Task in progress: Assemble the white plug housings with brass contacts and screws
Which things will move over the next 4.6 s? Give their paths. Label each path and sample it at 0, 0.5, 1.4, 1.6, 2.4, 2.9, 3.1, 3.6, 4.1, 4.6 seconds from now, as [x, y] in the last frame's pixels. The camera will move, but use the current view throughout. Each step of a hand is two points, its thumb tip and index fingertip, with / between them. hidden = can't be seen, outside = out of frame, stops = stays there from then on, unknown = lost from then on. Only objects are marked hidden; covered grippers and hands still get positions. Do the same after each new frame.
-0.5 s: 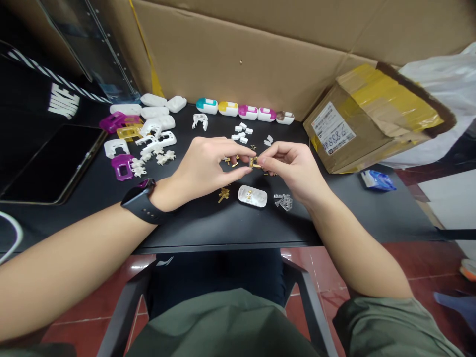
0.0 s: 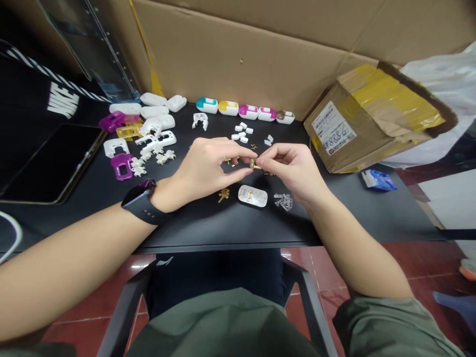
right hand: [252, 160]/[259, 167] [251, 161]/[260, 161] [251, 161]/[260, 158] [251, 161]/[261, 156] [258, 149]/[263, 159] [256, 151]/[260, 161] [255, 152]/[260, 160] [257, 160]/[259, 169] [259, 160]/[257, 167] [257, 160]/[255, 167]

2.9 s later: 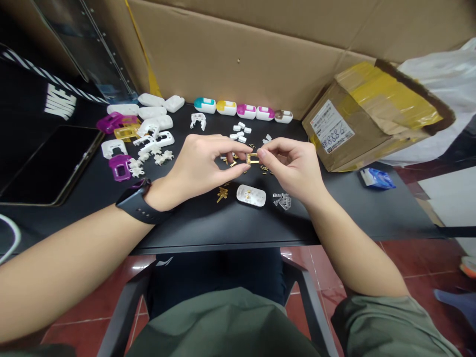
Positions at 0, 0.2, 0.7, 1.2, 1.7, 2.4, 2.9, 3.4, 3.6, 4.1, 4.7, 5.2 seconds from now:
brass two-prong plug assembly: [252, 159] [252, 159] [252, 157] [252, 159] [251, 160] [249, 159] [230, 142] [212, 175] stops
left hand: [249, 164]/[254, 156] [249, 165]/[254, 157] [248, 163]/[255, 156] [248, 164]/[255, 157] [246, 164]/[253, 157] [246, 163]/[252, 156] [228, 148]/[229, 138] [208, 177]/[216, 173] [209, 178]/[217, 176] [209, 180]/[217, 174] [190, 136]/[192, 136] [199, 127]/[202, 124]
right hand: [253, 150]/[258, 160] [252, 151]/[257, 160] [255, 160]/[257, 169] [256, 159]/[255, 167] [254, 159]/[253, 166] [249, 161]/[253, 172] [263, 137]/[255, 162] [263, 139]/[259, 161] [264, 139]/[260, 160] [263, 142]/[261, 162] [281, 131]/[278, 145] [284, 140]/[280, 144]

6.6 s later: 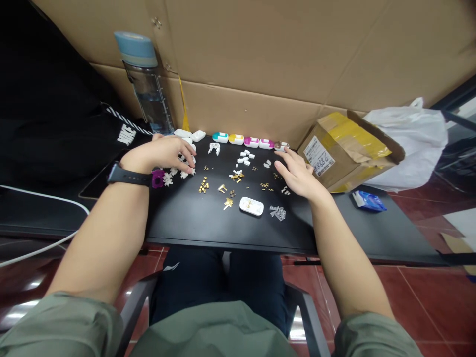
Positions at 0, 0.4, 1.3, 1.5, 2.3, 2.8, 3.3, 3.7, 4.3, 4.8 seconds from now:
small white plastic contact holder: hidden [217, 163] [233, 160] [232, 159] [237, 165] [236, 165] [236, 168] [238, 170] [240, 172] [240, 174]
left hand: [192, 169]/[190, 167] [218, 164]/[216, 163] [235, 163]/[236, 157] [235, 156]/[233, 154] [241, 170]/[236, 159] [240, 171]/[235, 155] [238, 170]/[239, 159] [241, 175]/[239, 157] [244, 178]/[242, 158] [245, 179]/[243, 158]
right hand: [275, 162]/[273, 153] [286, 164]/[277, 157] [253, 167]/[239, 164] [245, 164]/[234, 166] [248, 168]/[244, 172] [252, 173]/[248, 175] [249, 175]/[247, 177] [246, 167]/[242, 171] [244, 169]/[238, 170] [248, 172]/[235, 172]

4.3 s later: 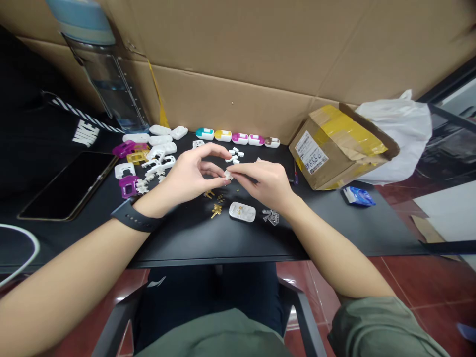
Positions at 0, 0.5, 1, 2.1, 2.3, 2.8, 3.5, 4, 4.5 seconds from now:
left hand: [232, 183]/[229, 159] [234, 185]/[231, 160] [234, 183]/[229, 160] [231, 181]/[227, 169] [231, 182]/[227, 167] [233, 184]/[233, 163] [234, 186]/[235, 165] [232, 184]/[233, 160] [233, 182]/[233, 161]
right hand: [233, 173]/[226, 173] [237, 175]/[222, 175] [261, 158]/[247, 159] [281, 185]/[277, 189] [280, 183]/[277, 188] [246, 173]/[241, 179] [237, 173]/[220, 172] [240, 173]/[228, 172] [229, 180]/[228, 182]

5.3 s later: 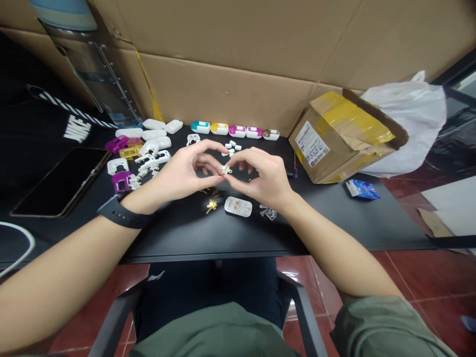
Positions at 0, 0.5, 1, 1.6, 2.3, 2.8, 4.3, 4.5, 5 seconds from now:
small white plastic contact holder: [225, 170] [226, 170] [224, 170] [226, 169] [223, 171] [226, 168] [221, 157] [221, 161] [219, 160]
left hand: [226, 181]/[228, 156] [224, 181]/[228, 157] [227, 177]/[226, 172] [226, 175]/[225, 172] [226, 173]/[225, 171] [229, 175]/[230, 173] [222, 162]/[219, 162] stops
right hand: [229, 172]/[228, 169] [229, 172]/[228, 171] [227, 172]/[227, 171] [228, 171]/[226, 168] [223, 172]/[227, 176] [234, 171]/[231, 169] [262, 166]/[252, 169] [255, 171]/[245, 175] [256, 162]/[245, 161]

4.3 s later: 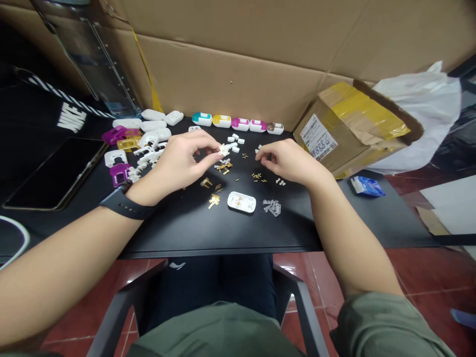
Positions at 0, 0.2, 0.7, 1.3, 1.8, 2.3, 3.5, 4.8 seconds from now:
small white plastic contact holder: [225, 150] [224, 154] [222, 154] [224, 158] [222, 155] [205, 132] [215, 143] [216, 146]
left hand: [225, 156]/[222, 156] [224, 157]/[223, 158] [221, 157]/[221, 159] [224, 161]/[223, 160] [223, 158]/[220, 158] [205, 137]/[203, 136] [213, 147]/[211, 150] [215, 150]/[212, 153]
right hand: [265, 161]/[255, 164] [259, 166]/[248, 169] [260, 157]/[248, 156] [251, 158]/[246, 158] [255, 156]/[249, 154] [232, 179]/[222, 178] [234, 184]/[222, 187] [235, 183]/[231, 186]

